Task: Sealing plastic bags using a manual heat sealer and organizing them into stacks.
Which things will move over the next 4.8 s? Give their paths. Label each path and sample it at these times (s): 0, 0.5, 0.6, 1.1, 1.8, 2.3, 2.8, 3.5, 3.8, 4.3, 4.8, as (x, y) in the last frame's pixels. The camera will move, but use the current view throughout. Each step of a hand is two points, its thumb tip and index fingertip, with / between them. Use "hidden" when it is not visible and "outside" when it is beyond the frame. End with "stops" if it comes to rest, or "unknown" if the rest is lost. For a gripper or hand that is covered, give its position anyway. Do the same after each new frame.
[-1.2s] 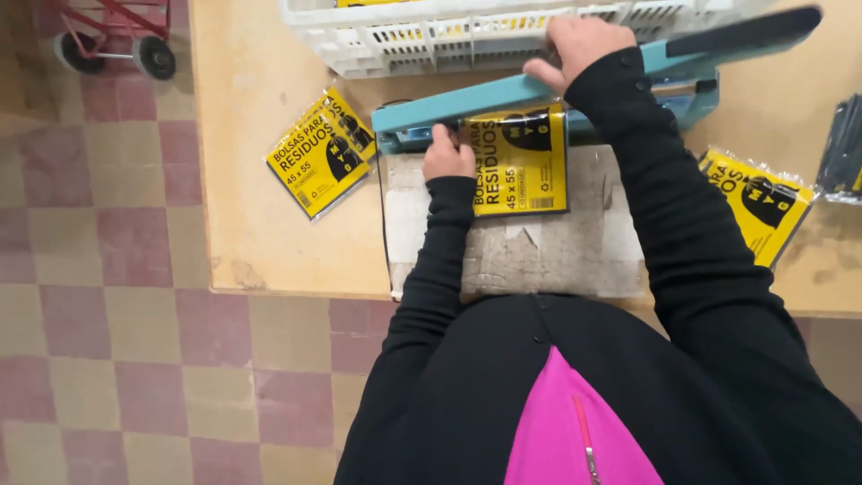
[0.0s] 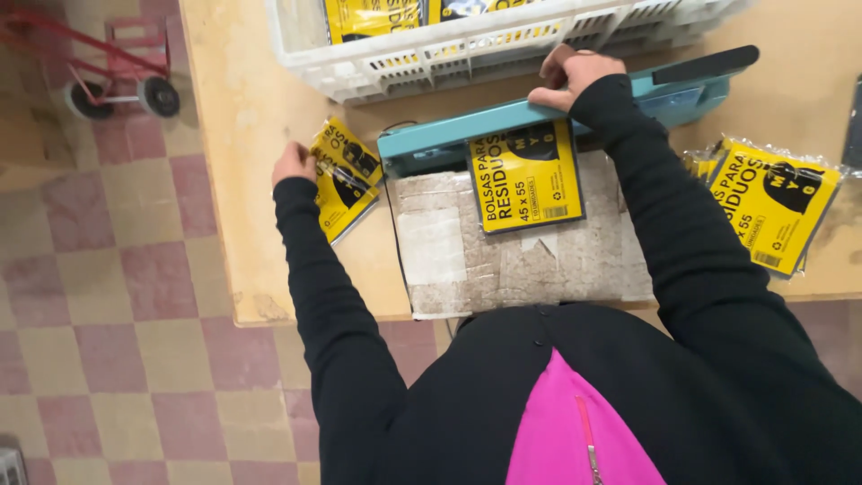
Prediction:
teal heat sealer with lever arm: (566, 115) (575, 104) (576, 100) (576, 100) (576, 100) (576, 100) (559, 94) (543, 107) (548, 103) (564, 102) (568, 99)
yellow packet of trash bags: (527, 175) (527, 175) (527, 175) (609, 164) (757, 206) stops
yellow packet of trash bags: (341, 170) (311, 209) (311, 238) (463, 240) (530, 205) (520, 177) (521, 174) (524, 167) (531, 166) (539, 166) (549, 180)
left hand: (313, 157)/(306, 154) (279, 230)/(272, 226) (278, 255)/(270, 252) (412, 250)/(410, 246) (479, 186)/(477, 180) (467, 148)/(456, 157) (467, 149)/(460, 151) (491, 161)/(472, 156) (494, 165)/(467, 150) (505, 163)/(483, 160) (504, 190)/(503, 183)
right hand: (532, 95)/(551, 70) (560, 83)/(568, 67) (570, 104)/(573, 99) (643, 156)/(663, 135) (573, 175)/(569, 160) (556, 135)/(582, 116) (511, 84)/(536, 70) (516, 91)/(534, 74) (522, 89)/(540, 71) (539, 76)/(555, 60) (580, 120)/(584, 102)

